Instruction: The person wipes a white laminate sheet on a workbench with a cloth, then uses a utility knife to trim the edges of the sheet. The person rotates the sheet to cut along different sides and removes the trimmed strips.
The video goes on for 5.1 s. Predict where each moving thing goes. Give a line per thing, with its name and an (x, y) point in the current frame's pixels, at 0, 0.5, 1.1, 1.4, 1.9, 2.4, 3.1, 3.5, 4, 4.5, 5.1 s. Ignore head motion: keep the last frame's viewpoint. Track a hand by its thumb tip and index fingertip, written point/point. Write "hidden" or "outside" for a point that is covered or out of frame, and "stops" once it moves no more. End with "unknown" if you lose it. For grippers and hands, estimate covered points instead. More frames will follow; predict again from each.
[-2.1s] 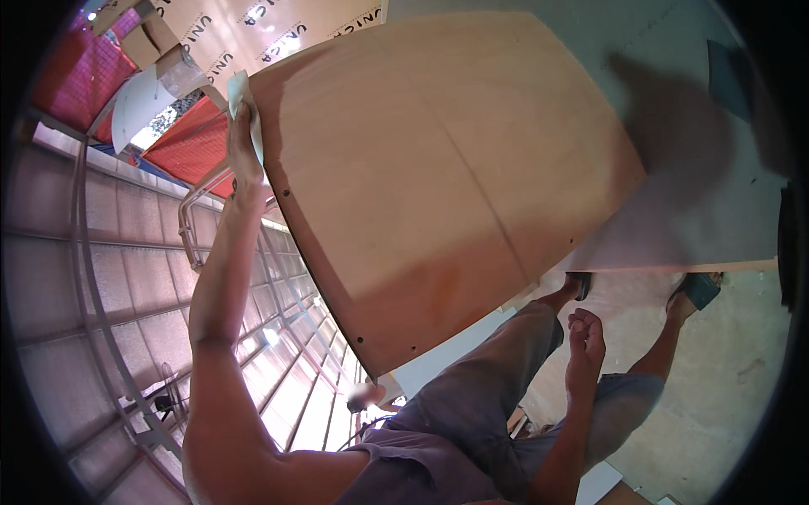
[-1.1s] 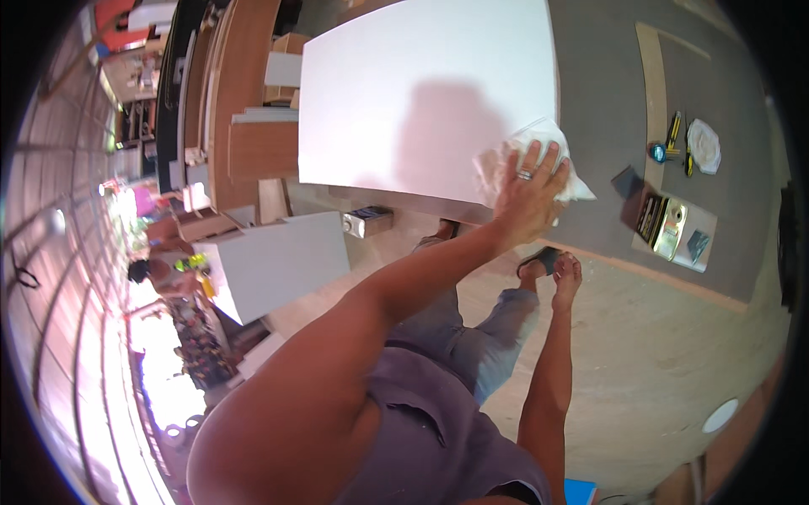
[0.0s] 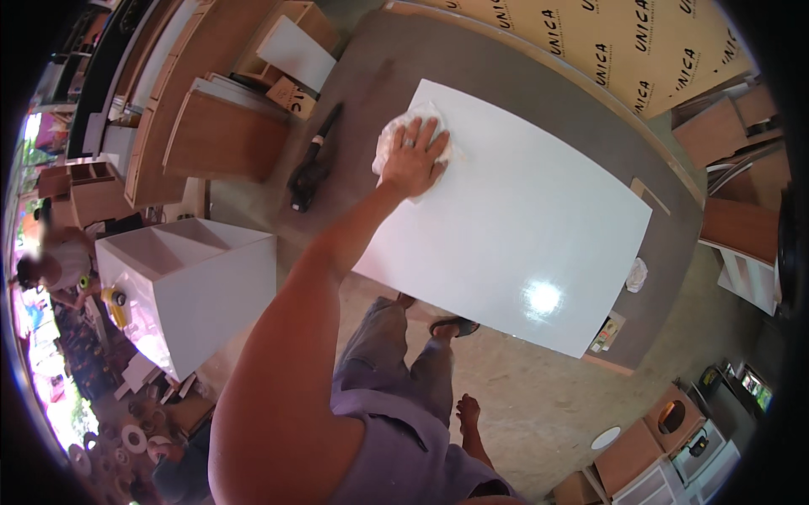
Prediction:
white wiping cloth: (412, 148) (405, 141) (375, 243) (390, 108) (580, 164) (546, 150) (383, 177) (405, 232) (569, 302) (370, 232) (327, 291)
left hand: (441, 163)/(443, 134) (439, 148)/(429, 118) (406, 257)/(404, 223) (444, 121)/(430, 95) (627, 206)/(628, 180) (588, 182)/(595, 161) (413, 203)/(410, 171) (447, 295)/(461, 268) (577, 345)/(593, 338) (377, 277)/(394, 262) (308, 308)/(309, 302)
right hand: (465, 395)/(461, 399) (481, 394)/(478, 395) (483, 392)/(480, 393) (490, 393)/(485, 393) (504, 417)/(496, 416) (508, 415)/(503, 415) (490, 388)/(487, 389) (491, 404)/(484, 403) (496, 431)/(490, 428) (471, 417)/(469, 416) (476, 409)/(478, 404)

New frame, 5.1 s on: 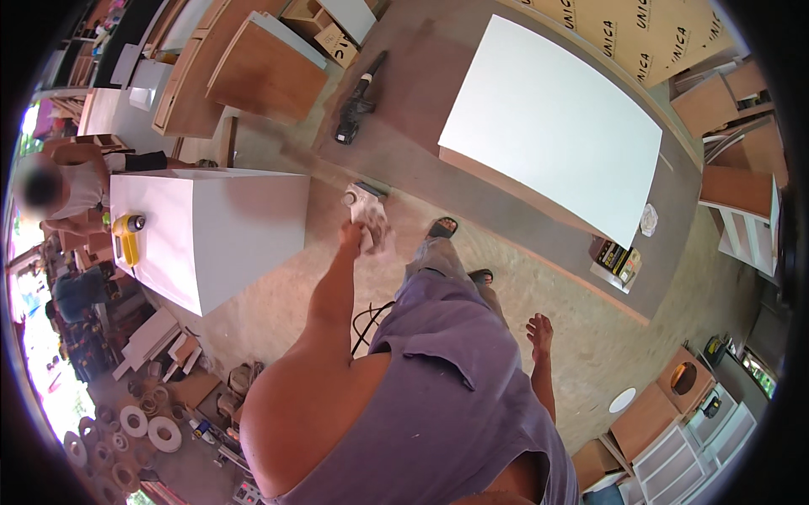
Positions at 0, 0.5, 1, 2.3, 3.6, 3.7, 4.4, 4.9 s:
white wiping cloth: (369, 221) (363, 194) stops
long file with yellow and black handle: (635, 228) (635, 228) (635, 228) (635, 228) (615, 309) (612, 309) (563, 246) (589, 270)
left hand: (362, 223)/(360, 219) (389, 280)/(382, 282) (551, 337)/(538, 328) (594, 353)/(588, 338) (630, 323)/(624, 323) (631, 320)/(626, 321) (571, 235)/(577, 229) (574, 257)/(579, 250)
right hand: (538, 317)/(536, 317) (528, 362)/(524, 359) (514, 388)/(507, 382) (623, 301)/(622, 300) (626, 332)/(622, 327) (622, 334)/(618, 327) (660, 162)/(644, 162) (641, 135)/(630, 143)

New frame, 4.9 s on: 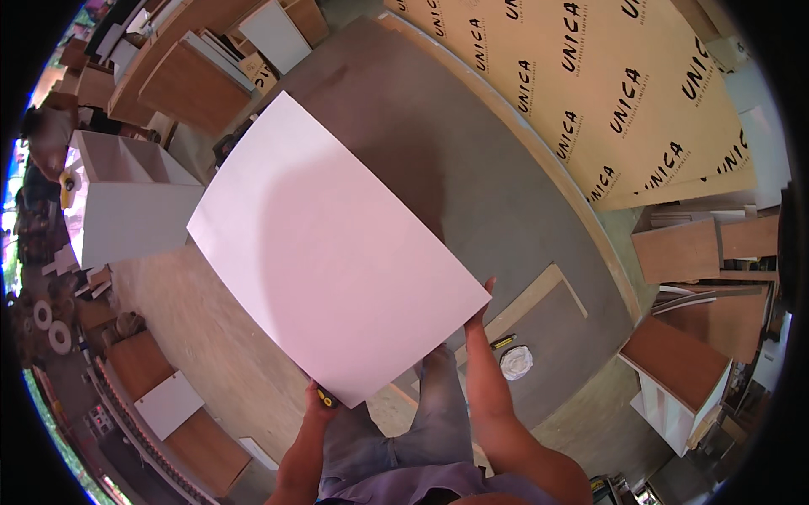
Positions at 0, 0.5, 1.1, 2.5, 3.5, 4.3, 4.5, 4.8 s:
wooden cabinet with white laminate top: (331, 246) (351, 225) (341, 203) (404, 196) stops
long file with yellow and black handle: (324, 395) (362, 371) (281, 305) (251, 244) (528, 274) (525, 262) stops
left hand: (316, 374)/(332, 370) (353, 349)/(372, 344) (271, 291)/(288, 283) (267, 236)/(275, 238) (531, 280)/(521, 283) (524, 269)/(505, 268) stops
right hand: (495, 278)/(464, 284) (521, 200)/(486, 196) (461, 92)/(470, 98) (501, 301)/(503, 305) (515, 253)/(518, 248) (548, 238)/(546, 234) stops

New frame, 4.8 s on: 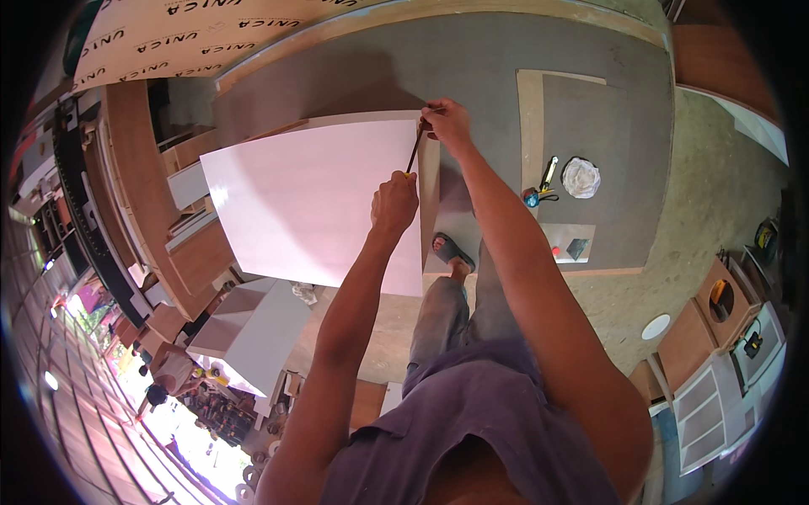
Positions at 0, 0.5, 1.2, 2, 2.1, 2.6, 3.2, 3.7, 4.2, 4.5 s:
long file with yellow and black handle: (410, 165) (411, 167) (417, 179) (417, 207) (413, 221) (418, 225) (414, 250) (415, 263) (420, 263) (415, 282)
thin curled laminate strip: hidden (425, 126) (428, 137) (433, 195) (429, 195) (431, 210) (428, 231) (425, 238) (429, 246) (425, 255)
left hand: (414, 172)/(404, 185) (415, 173)/(408, 188) (418, 187)/(412, 196) (419, 217)/(412, 224) (416, 232)/(409, 239) (422, 237)/(414, 242) (418, 259)/(410, 264) (419, 272)/(412, 275) (422, 274)/(415, 278) (419, 291)/(411, 295)
right hand: (425, 108)/(427, 105) (419, 109)/(420, 109) (424, 120)/(426, 124) (424, 149)/(426, 151) (422, 160)/(424, 162) (426, 166)/(427, 168) (424, 189)/(427, 192) (423, 204)/(426, 205) (430, 206)/(430, 209) (426, 224)/(427, 225)

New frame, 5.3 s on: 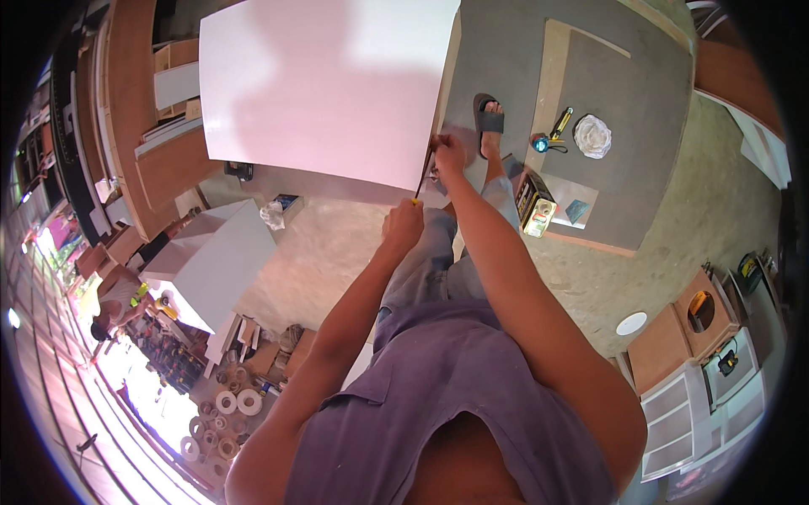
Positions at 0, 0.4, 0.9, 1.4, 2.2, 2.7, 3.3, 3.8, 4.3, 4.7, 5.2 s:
long file with yellow and black handle: (417, 192) (423, 200) (321, 275) (357, 251) (452, 204) (550, 133) (496, 32) (439, 4) (438, 12) (427, 6) (434, 4)
thin curled laminate strip: (434, 154) (445, 170) hidden hidden (419, 174) stops
left hand: (419, 201)/(409, 207) (423, 213)/(413, 216) (333, 275)/(332, 284) (373, 242)/(381, 250) (457, 187)/(471, 188) (557, 111)/(565, 113) (493, 20)/(490, 13) outside (437, 6)/outside outside outside
right hand: (433, 133)/(433, 138) (442, 153)/(443, 157) (491, 153)/(494, 154) unknown

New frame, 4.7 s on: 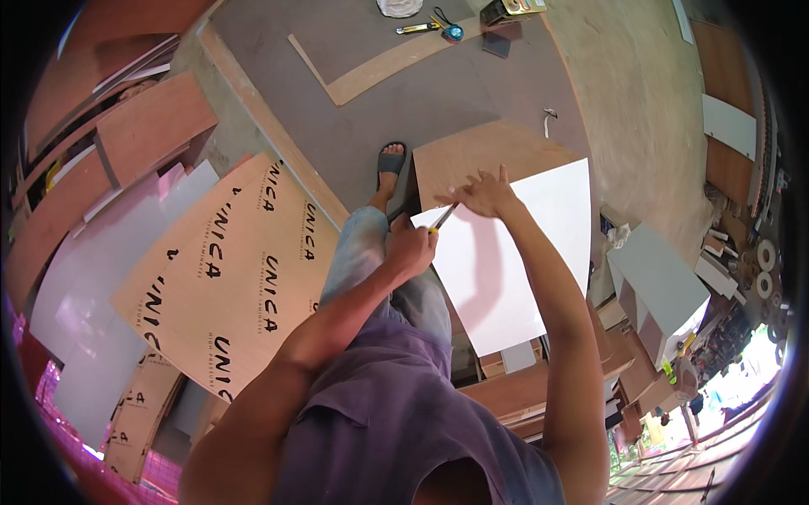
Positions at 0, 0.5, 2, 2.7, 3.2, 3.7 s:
long file with yellow and black handle: (439, 223) (433, 218) (417, 212) (356, 214) (301, 268) (274, 262)
left hand: (436, 233)/(422, 237) (430, 228)/(418, 233) (417, 222)/(406, 227) (356, 223)/(354, 235) (302, 269)/(305, 280) (274, 266)/(277, 277)
right hand: (450, 192)/(461, 190) (449, 185)/(460, 184) (428, 182)/(442, 188) (406, 207)/(425, 203) (392, 209)/(396, 203) (321, 230)/(321, 218)

